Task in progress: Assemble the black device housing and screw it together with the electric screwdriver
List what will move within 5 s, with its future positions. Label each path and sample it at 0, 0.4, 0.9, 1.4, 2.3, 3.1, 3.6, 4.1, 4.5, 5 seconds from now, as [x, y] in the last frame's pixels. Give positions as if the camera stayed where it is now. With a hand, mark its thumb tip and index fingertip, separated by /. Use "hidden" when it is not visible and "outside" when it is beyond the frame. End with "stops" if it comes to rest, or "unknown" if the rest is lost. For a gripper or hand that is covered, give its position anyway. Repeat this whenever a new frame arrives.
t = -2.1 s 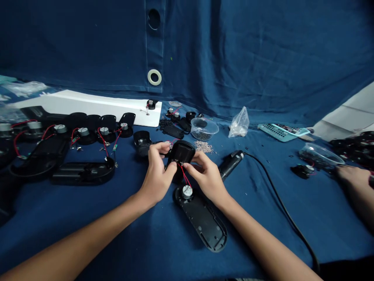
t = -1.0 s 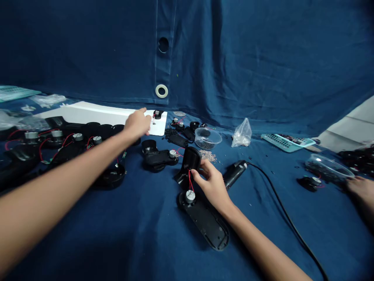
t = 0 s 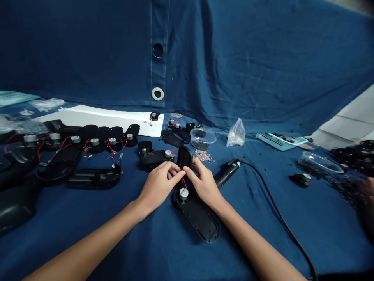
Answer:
left hand: [184, 171]/[181, 172] [182, 172]/[182, 177] [180, 172]/[179, 173] [180, 172]/[179, 177] [177, 175]/[177, 180] [175, 166]/[174, 153] [179, 174]/[178, 164] stops
right hand: [186, 167]/[185, 167] [188, 166]/[188, 170] [185, 168]/[183, 169] [186, 169]/[184, 170] [184, 173]/[183, 174] [189, 168]/[184, 162] [183, 174]/[182, 163] stops

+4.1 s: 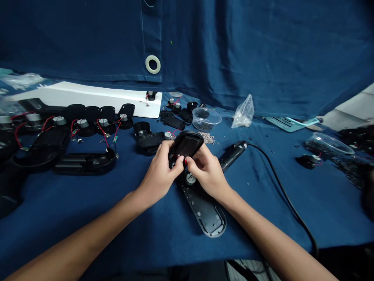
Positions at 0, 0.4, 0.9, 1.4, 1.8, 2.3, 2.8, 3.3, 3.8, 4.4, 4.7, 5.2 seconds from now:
black curved housing shell: [186, 147] [185, 148] [184, 148] [185, 163] [193, 171] [189, 165] [183, 147] [182, 150] [181, 150] [193, 150] stops
black oval housing half with motor: [203, 205] [203, 205] [203, 205] [203, 205] [203, 205] [203, 205] [203, 205] [203, 205] [203, 205] [186, 209] [186, 208] [203, 205]
left hand: [181, 157]/[179, 147] [180, 159]/[178, 148] [179, 157]/[176, 147] [178, 165]/[184, 161] [179, 166]/[185, 162] [184, 169]/[186, 152] [186, 161]/[185, 163] [184, 161]/[183, 166] [183, 162]/[182, 166] [181, 168]/[180, 161] [184, 164]/[183, 167] [175, 172]/[180, 166]
right hand: [186, 159]/[184, 148] [184, 160]/[183, 152] [186, 161]/[181, 148] [190, 161]/[183, 143] [194, 162]/[185, 150] [195, 161]/[184, 150] [193, 153]/[186, 143] [190, 158]/[179, 150] [190, 159]/[180, 153] [196, 153]/[193, 151] [197, 152]/[191, 144] [192, 154]/[191, 147]

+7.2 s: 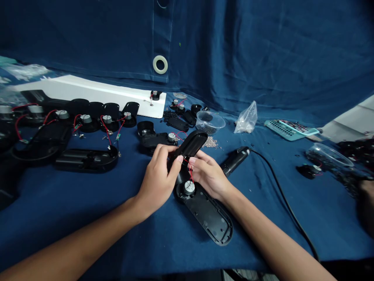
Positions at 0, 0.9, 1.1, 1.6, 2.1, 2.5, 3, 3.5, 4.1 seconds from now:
black curved housing shell: [189, 148] [190, 148] [190, 148] [192, 148] [193, 147] [203, 161] [203, 173] [211, 168] [210, 169]
black oval housing half with motor: [206, 212] [206, 212] [206, 212] [206, 212] [206, 212] [206, 212] [206, 212] [204, 201] [192, 171]
left hand: [178, 157]/[179, 153] [179, 156]/[179, 153] [179, 156]/[180, 153] [180, 157]/[182, 152] [180, 157]/[182, 150] [186, 165]/[194, 150] [184, 187]/[185, 153] [186, 206]/[186, 182] [194, 171]/[186, 155]
right hand: [188, 160]/[184, 151] [191, 159]/[186, 151] [191, 160]/[186, 150] [191, 161]/[186, 154] [191, 161]/[187, 151] [225, 157]/[205, 150] [214, 192]/[212, 170] [223, 183]/[216, 164] [222, 176]/[210, 160]

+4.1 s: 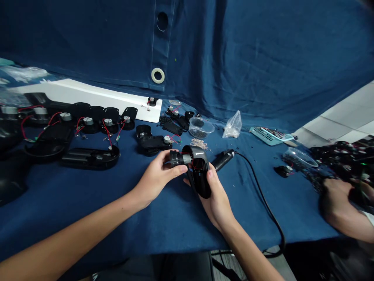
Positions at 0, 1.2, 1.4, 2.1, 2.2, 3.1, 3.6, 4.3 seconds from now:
black curved housing shell: [199, 165] [186, 165] [184, 167] [179, 167] [179, 165] [188, 164] [193, 162] [196, 171]
black oval housing half with motor: [183, 164] [172, 162] [169, 163] [164, 167] [164, 165] [168, 163] [171, 163] [175, 172]
left hand: [185, 165]/[179, 153] [186, 176]/[176, 146] [186, 179]/[175, 145] [187, 180]/[177, 147] [186, 179]/[177, 148] [187, 178]/[174, 150] [185, 177]/[172, 150] [190, 190]/[176, 153]
right hand: [208, 170]/[199, 159] [187, 183]/[194, 162] [186, 185]/[194, 164] [179, 189]/[189, 169] [179, 187]/[188, 167] [188, 182]/[192, 162] [197, 175]/[194, 161] [192, 183]/[196, 159]

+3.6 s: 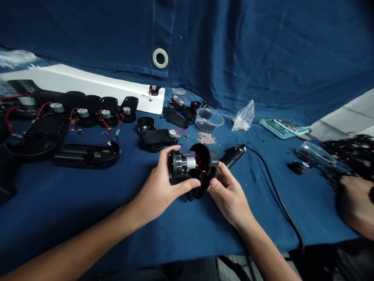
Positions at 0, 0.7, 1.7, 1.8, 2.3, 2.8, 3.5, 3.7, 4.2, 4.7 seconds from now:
black curved housing shell: [206, 162] [211, 174] [189, 165] [185, 163] [188, 165] [202, 175] [211, 180] [210, 183] [207, 189] [204, 175]
black oval housing half with motor: [181, 165] [187, 178] [173, 164] [169, 163] [181, 188] [187, 178] [195, 182] [194, 182] [192, 189] [192, 189]
left hand: [197, 180]/[180, 148] [204, 197]/[186, 152] [192, 181]/[183, 150] [191, 180]/[182, 150] [200, 187]/[189, 152] [213, 212]/[205, 160] [217, 214]/[207, 151] [220, 219]/[204, 154] [205, 214]/[205, 167] [204, 192]/[199, 157]
right hand: [210, 178]/[206, 161] [206, 188]/[208, 158] [188, 186]/[192, 152] [186, 186]/[190, 151] [203, 174]/[197, 162] [213, 197]/[210, 174] [220, 206]/[207, 174] [219, 211]/[206, 176] [212, 222]/[199, 176] [203, 199]/[194, 159]

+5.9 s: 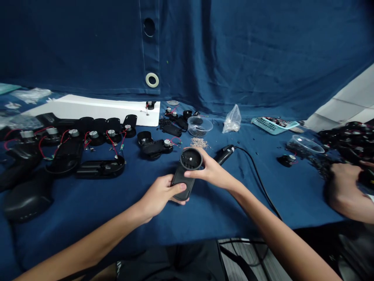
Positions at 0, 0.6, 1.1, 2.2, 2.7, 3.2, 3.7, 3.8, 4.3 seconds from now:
black curved housing shell: [191, 165] [182, 167] [181, 167] stops
black oval housing half with motor: [185, 180] [180, 182] [181, 185] stops
black corded electric screwdriver: [223, 155] [223, 155] [223, 155] [217, 156] [217, 156] [217, 157] [222, 145] [220, 146] [217, 146]
left hand: [189, 182]/[187, 184] [185, 185]/[173, 199] [178, 176]/[170, 178] [204, 122]/[200, 124] [194, 135]/[195, 133] [200, 126]/[201, 126] [200, 141]/[199, 141] [199, 149]/[196, 149] [191, 152]/[191, 152]
right hand: [186, 175]/[185, 150] [180, 171]/[178, 156] [179, 171]/[175, 155] [210, 150]/[229, 147] [211, 152]/[228, 144] [211, 151]/[228, 144] [222, 139]/[221, 145] [219, 139]/[218, 147] [216, 141]/[211, 147]

